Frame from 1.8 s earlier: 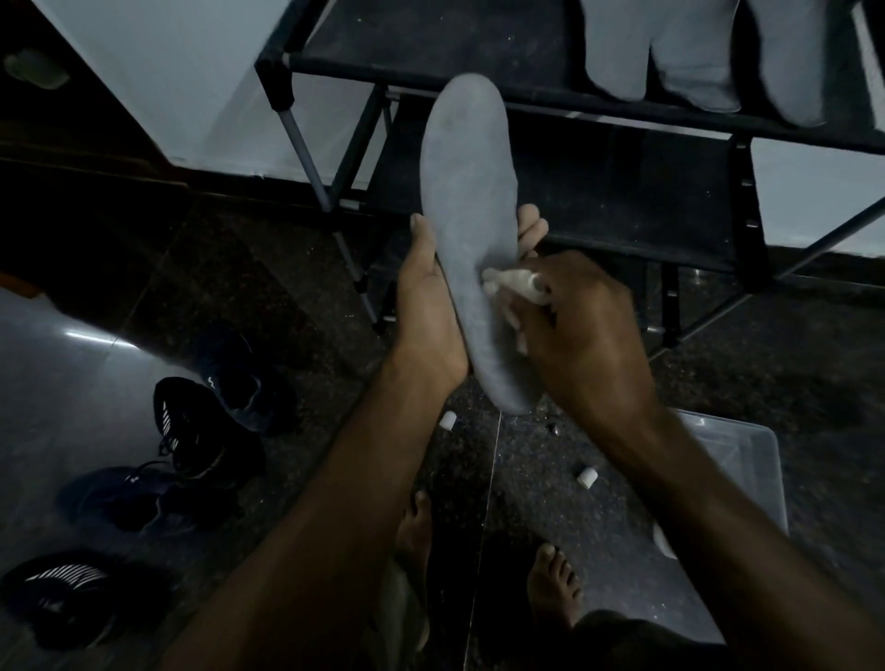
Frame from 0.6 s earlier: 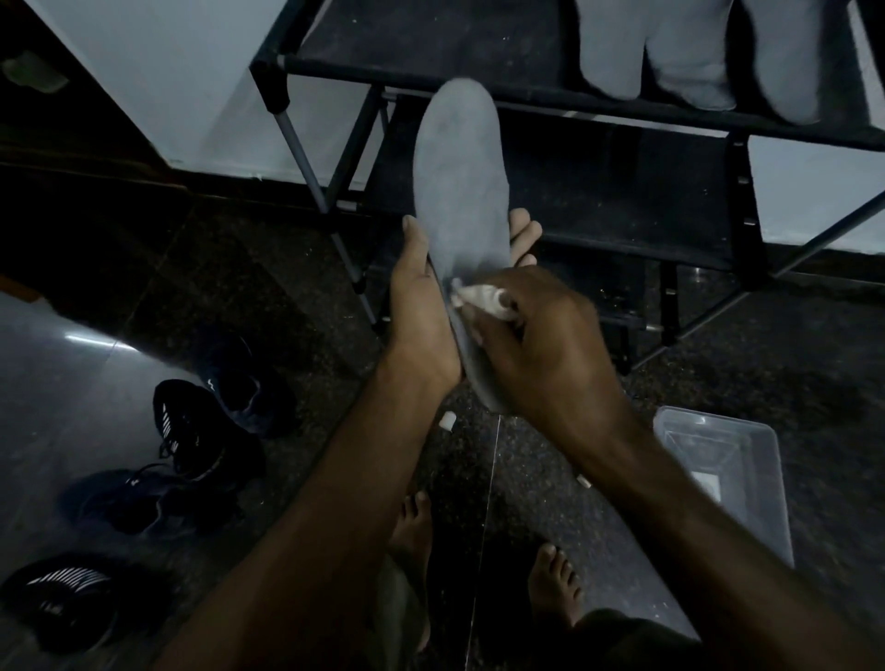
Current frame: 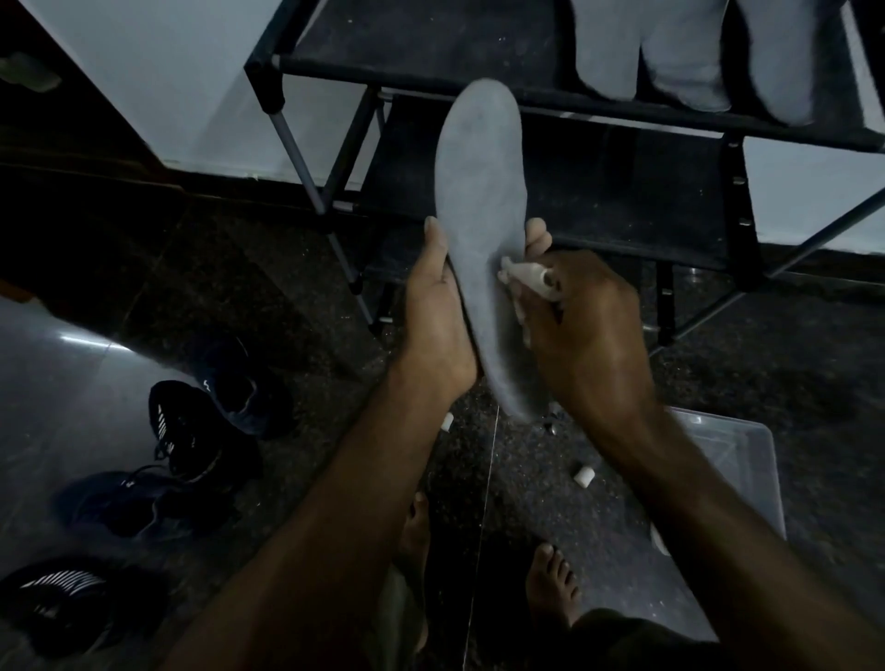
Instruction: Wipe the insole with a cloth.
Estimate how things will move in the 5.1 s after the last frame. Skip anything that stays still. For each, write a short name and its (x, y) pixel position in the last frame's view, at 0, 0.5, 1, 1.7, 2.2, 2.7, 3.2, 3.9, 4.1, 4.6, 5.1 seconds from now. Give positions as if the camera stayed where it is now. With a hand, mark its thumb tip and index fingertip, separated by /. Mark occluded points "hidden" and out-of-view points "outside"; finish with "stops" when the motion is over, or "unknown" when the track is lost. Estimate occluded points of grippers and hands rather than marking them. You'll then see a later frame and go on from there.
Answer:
grey insole: (487, 244) (500, 243) (506, 240) (523, 262) (504, 249) (485, 235) (456, 208) (463, 202) (459, 209) (465, 208) (470, 214)
small white cloth: (531, 278) (513, 277) (489, 276) (557, 253) (564, 253) (534, 277) (482, 296) (529, 273) (472, 300) (488, 288) (525, 273)
left hand: (440, 224)/(528, 234) (450, 225)/(530, 237) (467, 226)/(525, 244) (477, 237)/(544, 244) (455, 226)/(526, 232) (436, 218)/(530, 228) (412, 218)/(503, 209) (423, 215)/(515, 209) (423, 222)/(512, 220) (428, 218)/(522, 221) (431, 221)/(529, 223)
right hand: (514, 273)/(511, 282) (500, 273)/(493, 278) (484, 273)/(480, 273) (540, 243)/(535, 260) (545, 243)/(538, 252) (518, 272)/(509, 275) (467, 295)/(465, 300) (509, 264)/(513, 264) (454, 301)/(450, 296) (468, 287)/(468, 293) (504, 267)/(505, 277)

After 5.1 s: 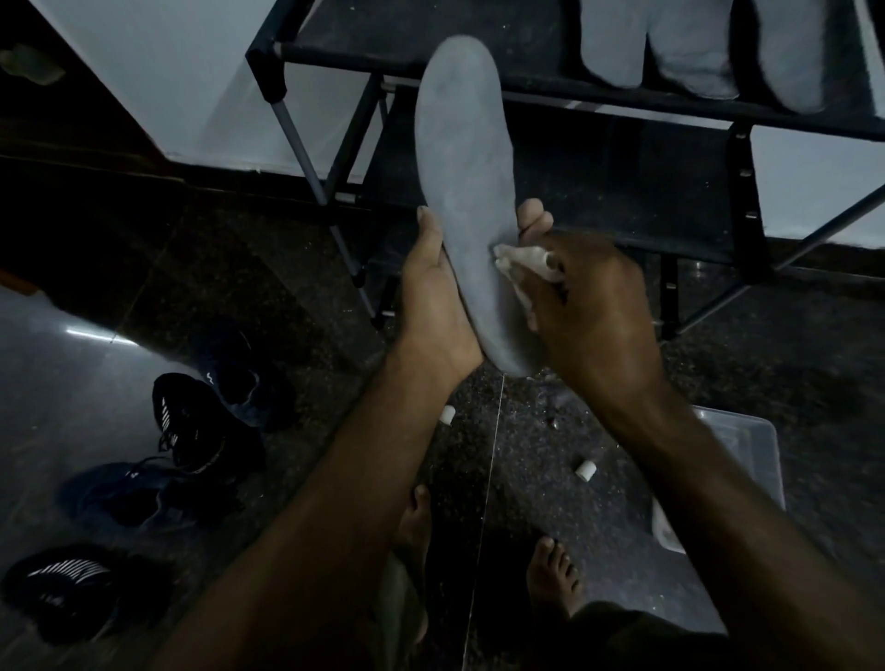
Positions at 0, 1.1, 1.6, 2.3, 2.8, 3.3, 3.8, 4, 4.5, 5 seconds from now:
grey insole: (473, 203) (441, 203) (444, 205) (466, 186) (445, 178) (427, 168) (419, 170) (423, 168) (414, 172) (421, 177)
small white cloth: (528, 263) (465, 304) (492, 289) (545, 260) (496, 287) (516, 274) (479, 297) (478, 303) (454, 313) (469, 299)
left hand: (433, 210)/(533, 213) (407, 208)/(494, 204) (409, 205)/(498, 202) (434, 204)/(537, 207) (408, 207)/(496, 203) (391, 198)/(487, 187) (385, 200)/(484, 193) (387, 200)/(486, 194) (388, 199)/(481, 194) (396, 207)/(501, 197)
right hand: (507, 257)/(508, 267) (445, 316)/(440, 310) (473, 289)/(475, 290) (534, 245)/(531, 264) (477, 287)/(478, 294) (500, 273)/(506, 284) (462, 302)/(467, 304) (464, 307)/(455, 304) (437, 317)/(428, 316) (451, 302)/(452, 308)

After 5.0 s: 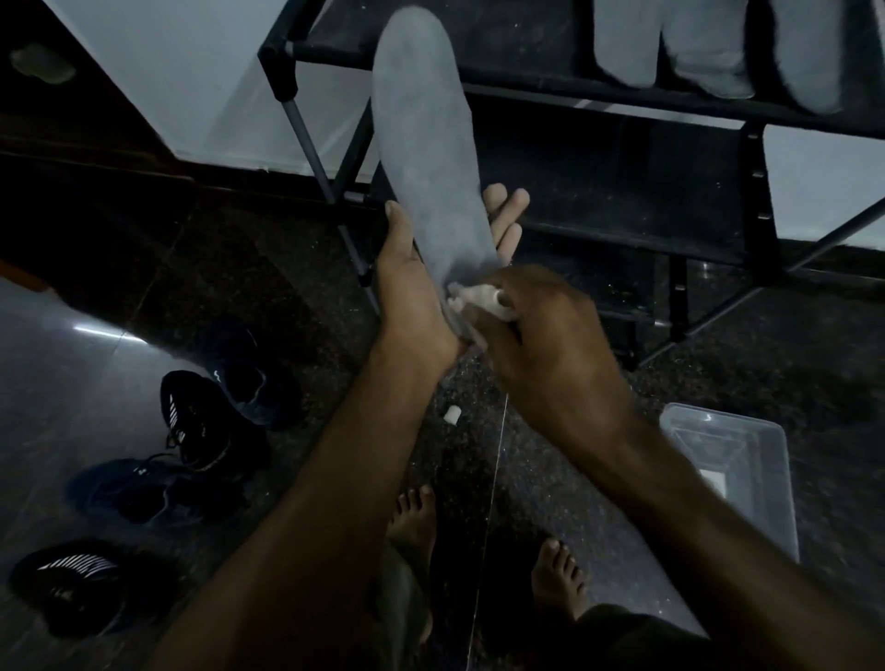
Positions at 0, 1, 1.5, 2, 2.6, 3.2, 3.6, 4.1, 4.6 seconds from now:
grey insole: (433, 176) (453, 172) (476, 178) (478, 177) (450, 239) (496, 243) (511, 243) (511, 240) (527, 277)
small white cloth: (480, 299) (503, 292) (491, 292) (559, 257) (527, 293) (495, 291) (524, 273) (493, 281) (543, 251)
left hand: (407, 206)/(513, 197) (419, 211)/(519, 212) (440, 215)/(531, 217) (454, 207)/(535, 205) (386, 195)/(488, 189) (446, 204)/(542, 215) (465, 212)/(569, 221) (468, 216)/(547, 225) (485, 227)/(550, 225)
right hand: (462, 302)/(463, 308) (484, 290)/(482, 303) (475, 289)/(476, 288) (541, 247)/(537, 267) (507, 299)/(508, 296) (486, 288)/(478, 287) (511, 263)/(507, 272) (485, 274)/(483, 274) (529, 248)/(525, 251)

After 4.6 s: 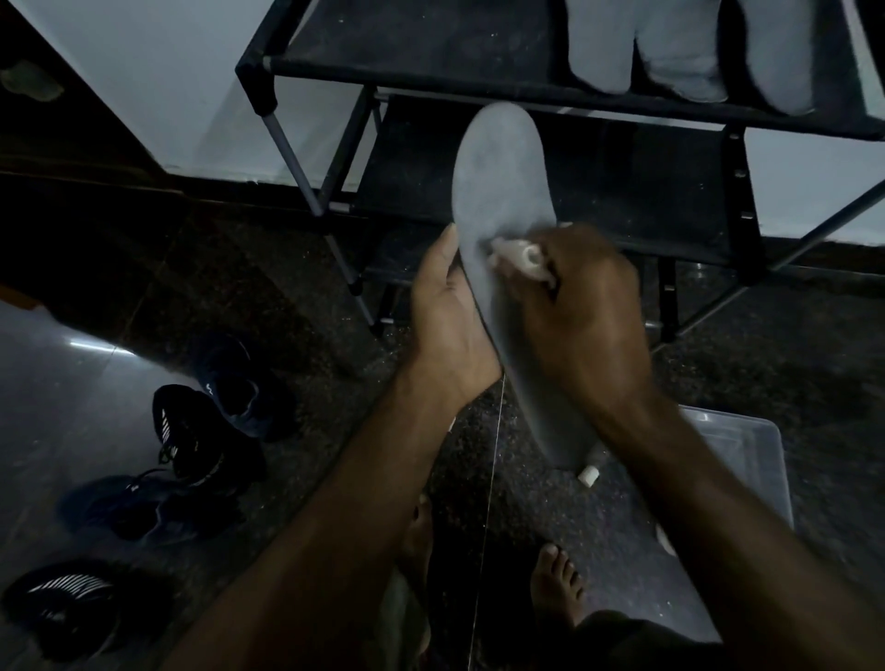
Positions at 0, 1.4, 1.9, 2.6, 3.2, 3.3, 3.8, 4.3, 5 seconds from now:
grey insole: (509, 284) (521, 326) (526, 339) (565, 349) (566, 375) (566, 374) (528, 339) (484, 319) (515, 281)
small white cloth: (521, 259) (527, 272) (515, 267) (606, 217) (539, 238) (575, 213) (616, 228) (537, 316) (568, 292)
left hand: (465, 236)/(529, 232) (454, 231)/(512, 260) (489, 232)/(549, 245) (496, 247)/(562, 259) (522, 252)/(593, 267) (531, 250)/(592, 271) (450, 229)/(522, 242) (400, 228)/(488, 236) (476, 309)/(500, 314)
right hand: (507, 256)/(504, 259) (524, 272)/(516, 282) (509, 254)/(506, 277) (590, 208)/(588, 224) (528, 222)/(525, 236) (565, 211)/(558, 209) (595, 214)/(584, 228) (516, 318)/(504, 310) (545, 289)/(538, 277)

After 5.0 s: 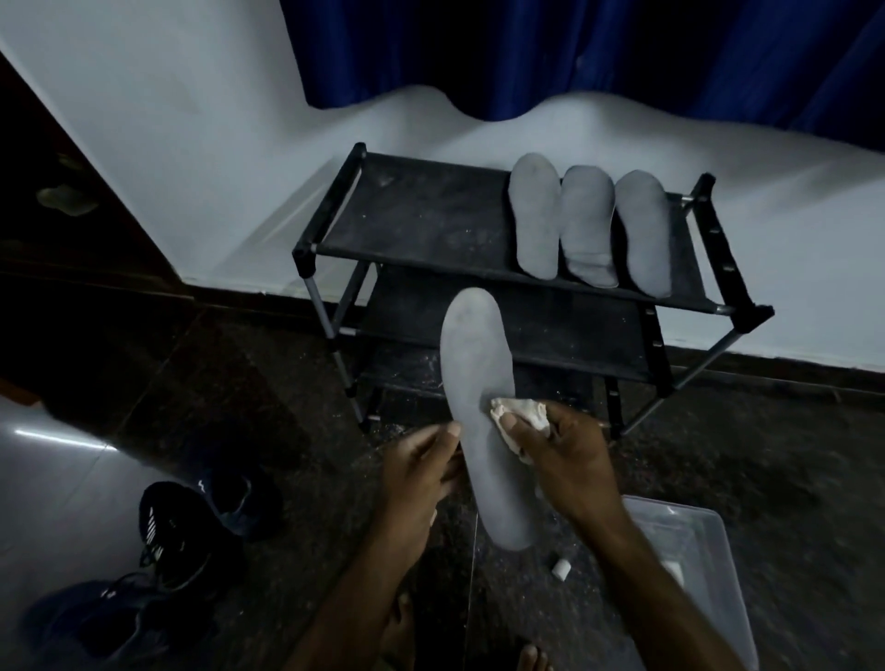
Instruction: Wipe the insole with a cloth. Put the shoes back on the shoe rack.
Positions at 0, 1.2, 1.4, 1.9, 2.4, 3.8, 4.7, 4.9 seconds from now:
grey insole: (484, 415) (478, 205) (479, 212) stops
small white cloth: (520, 418) (508, 208) (510, 218) (520, 215) (579, 216) (694, 594) (662, 587) hidden
left hand: (458, 427)/(475, 430) (462, 196)/(454, 204) (462, 206)/(453, 214) (458, 204)/(451, 216) (489, 222)/(489, 219) (681, 549)/(679, 522) (626, 534)/(620, 512) (600, 517)/(591, 493)
right hand: (504, 415)/(500, 406) (494, 205)/(501, 221) (498, 213)/(501, 227) (512, 213)/(511, 229) (565, 213)/(562, 224) (697, 590)/(697, 601) (664, 568)/(670, 559) (634, 535)/(634, 525)

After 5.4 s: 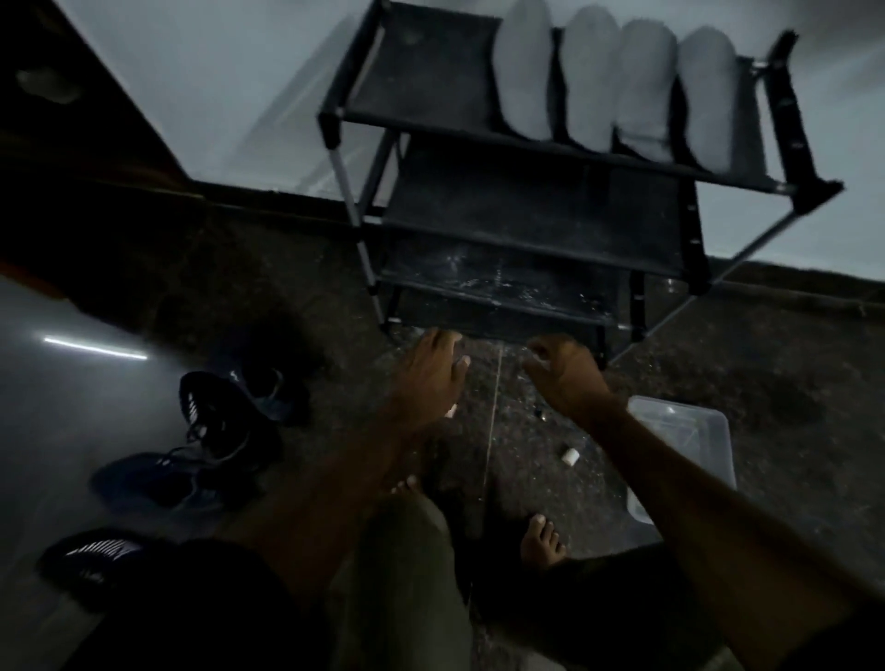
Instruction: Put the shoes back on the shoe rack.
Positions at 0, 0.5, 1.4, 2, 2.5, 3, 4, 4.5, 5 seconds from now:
blue sneaker: (263, 380) (263, 380) (263, 380) (263, 380) (263, 380) (263, 380) (271, 380) (279, 387) (284, 391)
left hand: (464, 358)/(455, 338) (245, 361)/(235, 341) (197, 435)/(185, 425) (204, 449)/(187, 443) (187, 477)/(176, 478) (176, 493)/(162, 490) (228, 455)/(209, 434) (239, 446)/(231, 437) (237, 436)/(230, 436)
right hand: (523, 363)/(524, 362) (290, 347)/(302, 352) (242, 400)/(254, 381) (229, 431)/(237, 416) (218, 464)/(222, 450) (208, 471)/(209, 454) (285, 422)/(280, 411) (297, 427)/(298, 423) (299, 435)/(298, 430)

